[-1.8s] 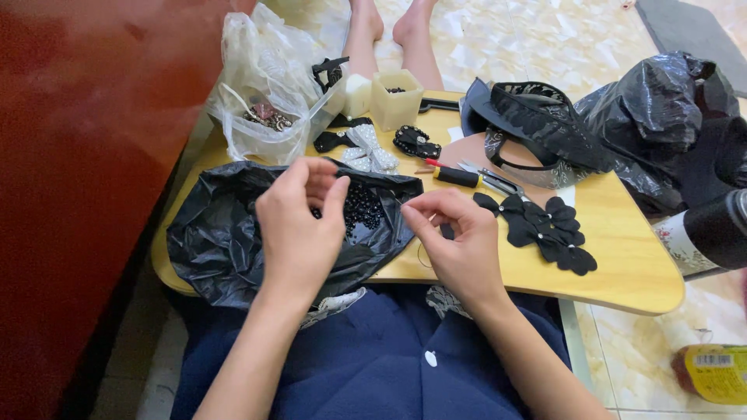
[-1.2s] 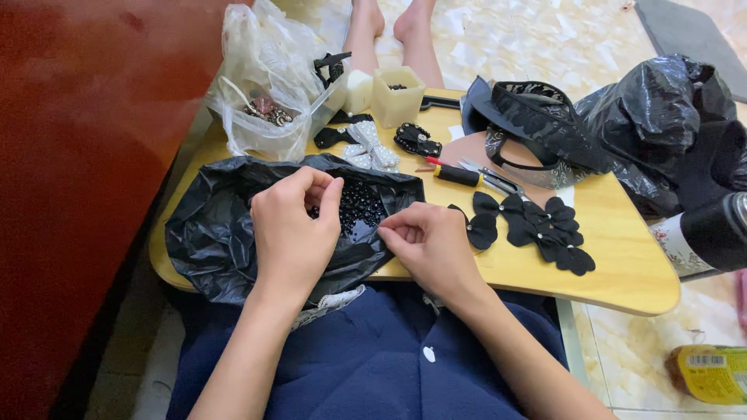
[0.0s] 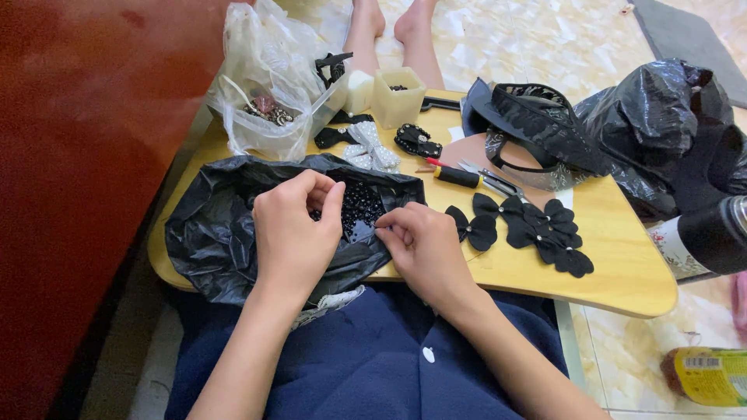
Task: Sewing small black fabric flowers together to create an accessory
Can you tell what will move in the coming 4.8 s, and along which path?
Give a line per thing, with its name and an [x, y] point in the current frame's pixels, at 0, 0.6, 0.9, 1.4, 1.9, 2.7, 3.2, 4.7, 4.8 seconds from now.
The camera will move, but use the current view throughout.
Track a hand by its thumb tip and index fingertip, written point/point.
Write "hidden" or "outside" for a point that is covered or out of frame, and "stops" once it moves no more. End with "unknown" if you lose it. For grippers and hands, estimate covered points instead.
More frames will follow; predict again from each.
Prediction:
sewing needle with black thread: [372, 229] [368, 227] [367, 227] [367, 227] [371, 231] [367, 232] [358, 236] [346, 246] [347, 246]
left hand: [340, 185]/[341, 197] [340, 185]/[341, 196] [339, 186]/[340, 196] [339, 186]/[340, 197] [339, 185]/[340, 196] [336, 187]/[336, 196] [337, 243]/[338, 212] [331, 271]/[334, 261] [331, 270]/[334, 262]
right hand: [381, 234]/[377, 228] [376, 233]/[373, 229] [374, 235]/[371, 229] [376, 234]/[369, 225] [379, 238]/[375, 231] [378, 237]/[370, 228] [368, 241]/[364, 237] [354, 251]/[344, 248] [358, 251]/[350, 247]

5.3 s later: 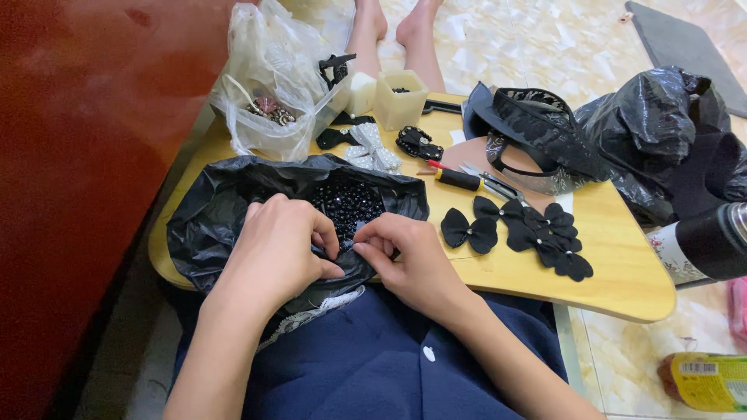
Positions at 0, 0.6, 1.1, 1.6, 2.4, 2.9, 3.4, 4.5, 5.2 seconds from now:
black fabric flower bow: [469, 231] [469, 231] [469, 231] hidden hidden hidden hidden [439, 266] [420, 285]
sewing needle with black thread: [349, 244] [348, 243] [348, 244] [409, 183] [410, 188] [413, 190] [419, 193] [452, 204] [443, 189]
left hand: [332, 271]/[335, 262] [330, 271]/[333, 261] [331, 269]/[336, 259] [382, 166]/[391, 173] [410, 177]/[420, 178] [387, 167]/[407, 176] [398, 175]/[421, 207] [447, 196]/[450, 242] [442, 186]/[446, 229]
right hand: [361, 248]/[356, 244] [358, 250]/[351, 243] [359, 249]/[354, 245] [416, 189]/[413, 180] [410, 193]/[412, 188] [418, 195]/[433, 176] [437, 183]/[426, 177] [483, 177]/[466, 178] [448, 188]/[429, 223]

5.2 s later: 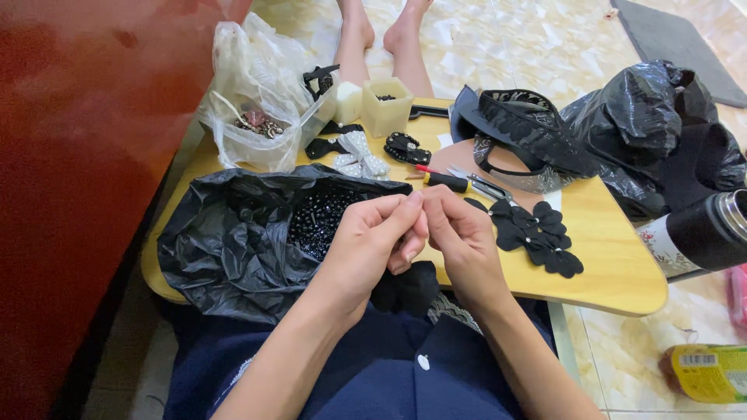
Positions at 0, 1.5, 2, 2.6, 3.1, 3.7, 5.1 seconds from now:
sewing needle with black thread: [423, 194] [433, 206] [430, 213] [420, 214] [419, 224] [416, 225] [507, 196]
left hand: [421, 191]/[427, 233] [405, 209]/[413, 223] [396, 204]/[397, 220] [408, 224]/[403, 232] [408, 225]/[404, 233] [409, 225]/[404, 234] [400, 209]/[399, 218]
right hand: [427, 192]/[411, 227] [443, 197]/[439, 224] [436, 199]/[429, 210] [427, 203]/[429, 190] [427, 218]/[428, 212] [426, 222]/[429, 218] [510, 170]/[515, 198]

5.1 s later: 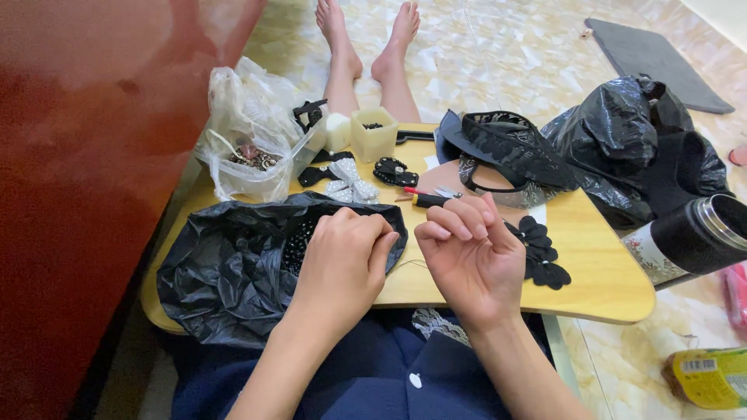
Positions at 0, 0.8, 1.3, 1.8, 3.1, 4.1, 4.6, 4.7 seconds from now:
sewing needle with black thread: [488, 218] [506, 231] [488, 223] [488, 231] [405, 225] [407, 228] [411, 226] [413, 225]
left hand: [389, 236]/[389, 244] [395, 243]/[395, 251] [389, 239]/[389, 249] [389, 232]/[392, 245] [388, 247]/[393, 252] [390, 249]/[404, 243] [404, 252]/[423, 241] [412, 258]/[435, 251]
right hand: [489, 194]/[495, 220] [515, 194]/[516, 218] [489, 230]/[471, 188] [489, 219]/[456, 188] [410, 226]/[407, 214] [409, 230]/[410, 220] [415, 227]/[413, 218] [420, 225]/[418, 217]

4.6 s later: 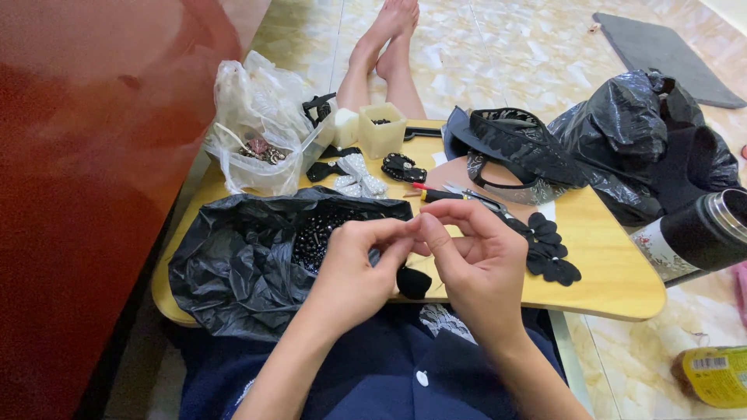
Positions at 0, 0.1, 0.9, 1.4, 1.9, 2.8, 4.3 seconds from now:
black fabric flower bow: [412, 282] [418, 288] [398, 270] [381, 264] [392, 235] [393, 233] [396, 217]
sewing needle with black thread: [420, 217] [422, 216] [410, 229] [397, 243] [414, 235] [415, 228] [423, 230]
left hand: [412, 244]/[432, 232] [420, 250]/[444, 243] [404, 227]/[411, 229] [378, 205]/[394, 245] [380, 218]/[369, 195] [397, 232]/[392, 221] [396, 215]/[387, 218]
right hand: [423, 218]/[422, 209] [429, 216]/[427, 208] [406, 236]/[403, 257] [402, 244]/[396, 264] [420, 230]/[413, 242] [428, 224]/[417, 232] [426, 233]/[433, 222]

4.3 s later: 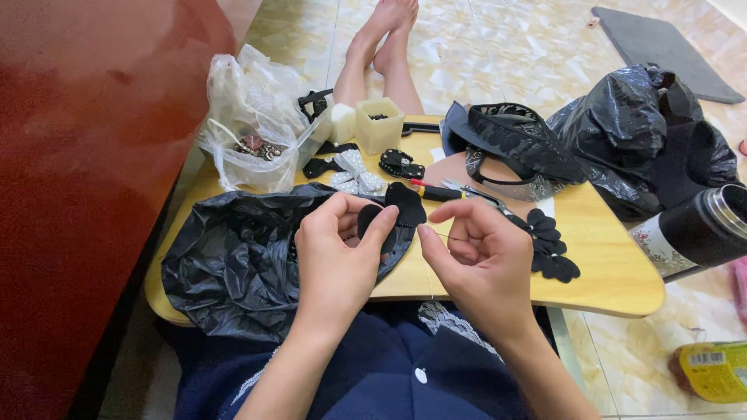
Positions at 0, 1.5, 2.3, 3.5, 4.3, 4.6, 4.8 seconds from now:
black fabric flower bow: [392, 212] [399, 221] [400, 229] [393, 226] [342, 223] [312, 211] [298, 212]
sewing needle with black thread: [420, 225] [420, 231] [422, 231] [437, 213] [454, 222] [465, 214] [472, 208]
left hand: [392, 210]/[384, 213] [412, 229]/[408, 222] [425, 235]/[422, 248] [409, 231]/[409, 246] [362, 223]/[364, 239] [328, 212]/[330, 223] [316, 208]/[316, 221]
right hand: [423, 228]/[430, 217] [423, 238]/[426, 233] [428, 237]/[433, 234] [445, 207]/[435, 211] [458, 222]/[455, 236] [471, 221]/[468, 233] [479, 216]/[476, 224]

